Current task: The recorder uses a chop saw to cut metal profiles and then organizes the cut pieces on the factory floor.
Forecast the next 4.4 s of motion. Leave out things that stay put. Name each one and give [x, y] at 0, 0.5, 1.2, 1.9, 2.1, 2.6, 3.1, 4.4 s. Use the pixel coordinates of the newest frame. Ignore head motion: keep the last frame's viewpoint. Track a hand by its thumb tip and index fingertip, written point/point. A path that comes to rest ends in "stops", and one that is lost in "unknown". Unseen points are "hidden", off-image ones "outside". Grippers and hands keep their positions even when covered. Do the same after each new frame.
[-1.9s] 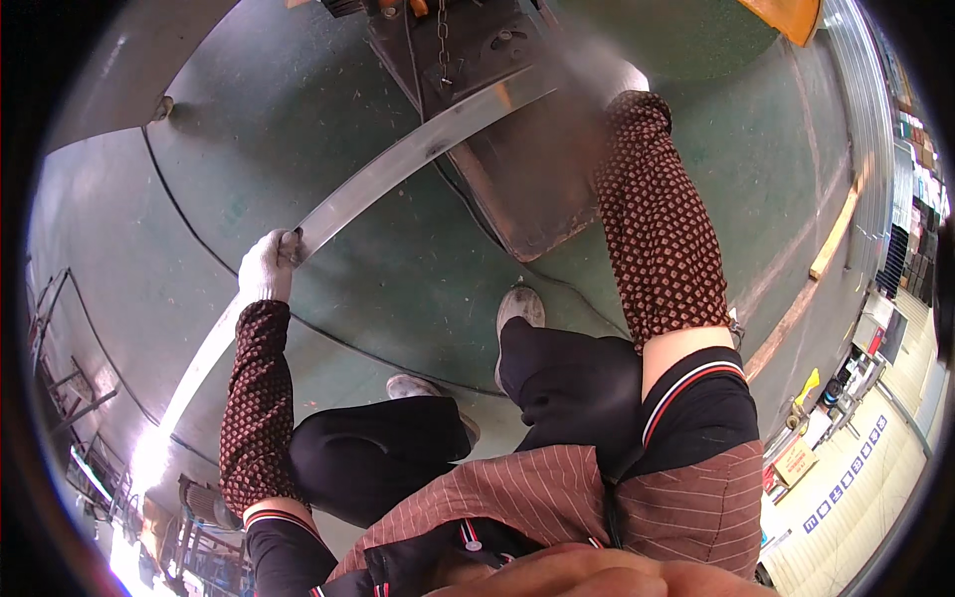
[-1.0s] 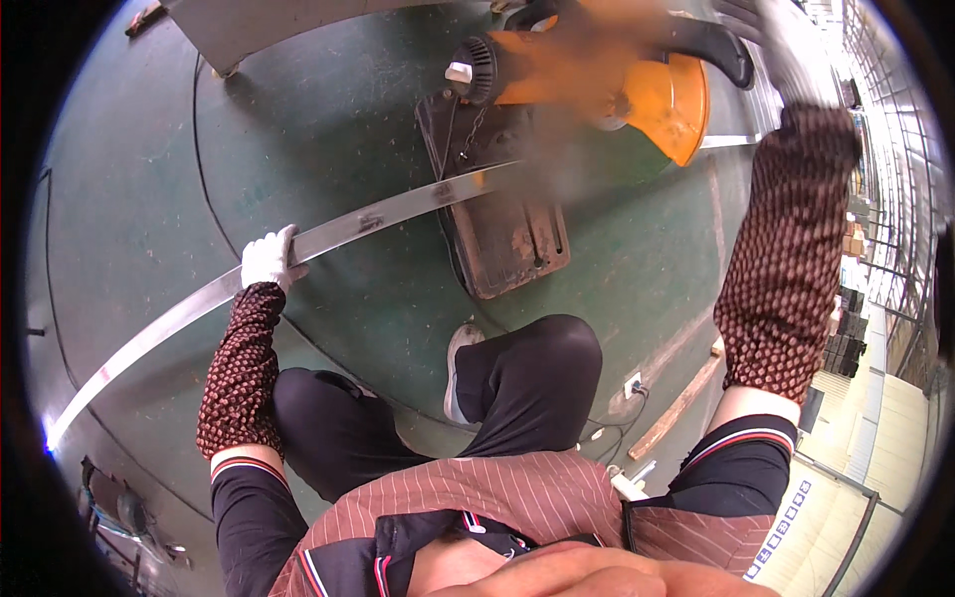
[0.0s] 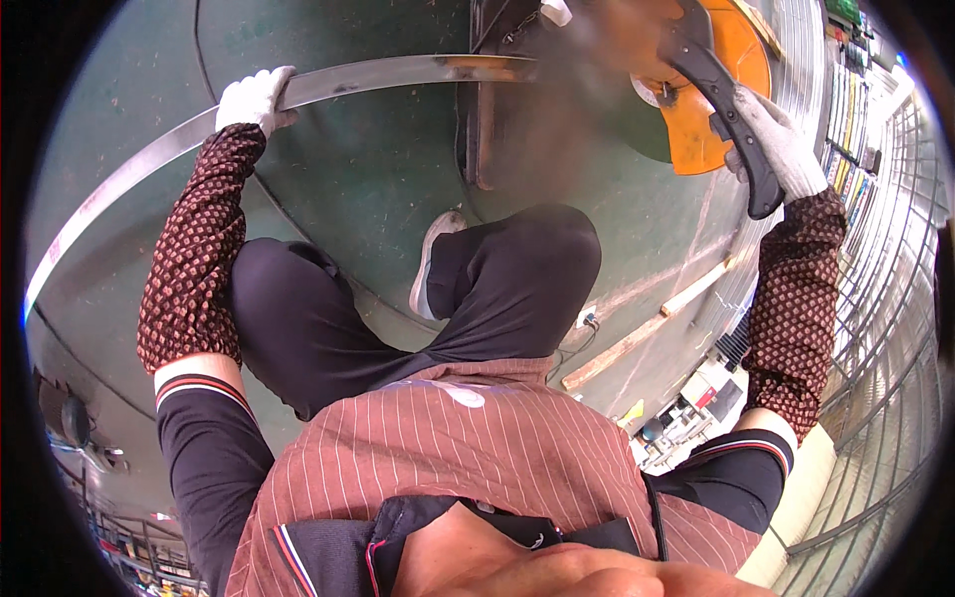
long silver metal profile: [303, 90] [317, 85] [324, 85] [447, 106] [362, 86] [368, 84] [333, 86] [313, 89]
orange chop saw: [660, 60] [695, 99] [708, 173] [700, 95] [686, 73] [692, 86] [691, 99] [660, 59]
left hand: [283, 114]/[289, 72] [272, 115]/[280, 70] [264, 118]/[268, 71] [512, 145]/[527, 112] [547, 125]/[560, 89] [565, 130]/[584, 94] [472, 119]/[486, 106] [295, 118]/[298, 69]
right hand: [737, 94]/[723, 97] [752, 70]/[723, 91] [756, 104]/[735, 136] [767, 70]/[750, 105] [755, 51]/[738, 76] [763, 55]/[747, 68] [741, 82]/[727, 116] [722, 107]/[709, 119]

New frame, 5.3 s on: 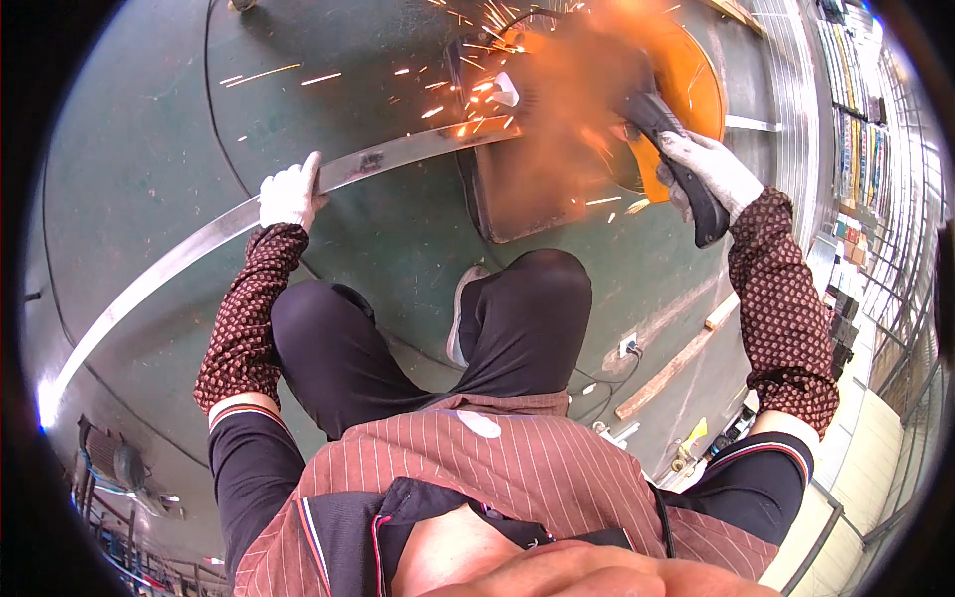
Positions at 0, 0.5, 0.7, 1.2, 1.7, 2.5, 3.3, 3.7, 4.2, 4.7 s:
long silver metal profile: [331, 175] [330, 172] [329, 171] [327, 171] [329, 172] [327, 170] [238, 200] [214, 232] [170, 293] [170, 293]
orange chop saw: [624, 101] [622, 94] [623, 90] [629, 86] [627, 90] [631, 94] [624, 82] [625, 59] [607, 55] [617, 57]
left hand: [321, 199]/[315, 156] [324, 196]/[318, 154] [322, 195]/[317, 156] [324, 198]/[318, 155] [324, 197]/[318, 154] [322, 197]/[317, 153] [316, 163]/[308, 133] [307, 119]/[311, 91] [379, 409]/[349, 384] [402, 495]/[379, 483]
right hand: [665, 141]/[657, 143] [666, 138]/[656, 141] [666, 139]/[656, 142] [665, 139]/[654, 139] [666, 138]/[655, 140] [665, 138]/[654, 140] [665, 134]/[659, 137] [650, 127]/[647, 129] [641, 120]/[642, 126] [644, 116]/[644, 121]

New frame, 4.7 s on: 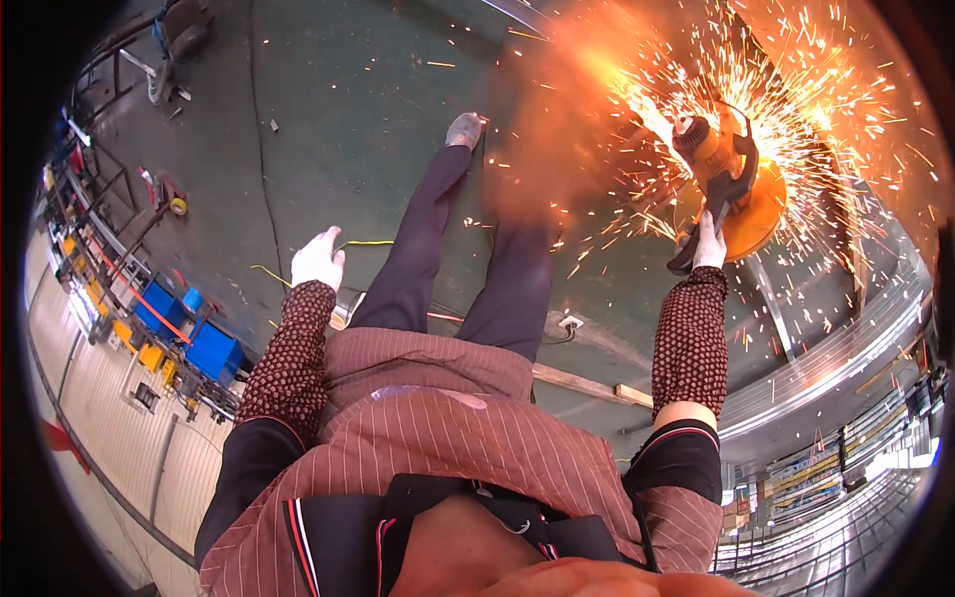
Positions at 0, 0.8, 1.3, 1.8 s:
orange chop saw: [725, 170] [721, 176] [729, 168] [763, 165]
left hand: [338, 252]/[334, 229] [319, 276]/[314, 253] [324, 273]/[320, 250] [322, 259]/[318, 236]
right hand: [706, 210]/[703, 215] [677, 213]/[677, 217] [717, 207]/[707, 213] [800, 246]/[810, 248]

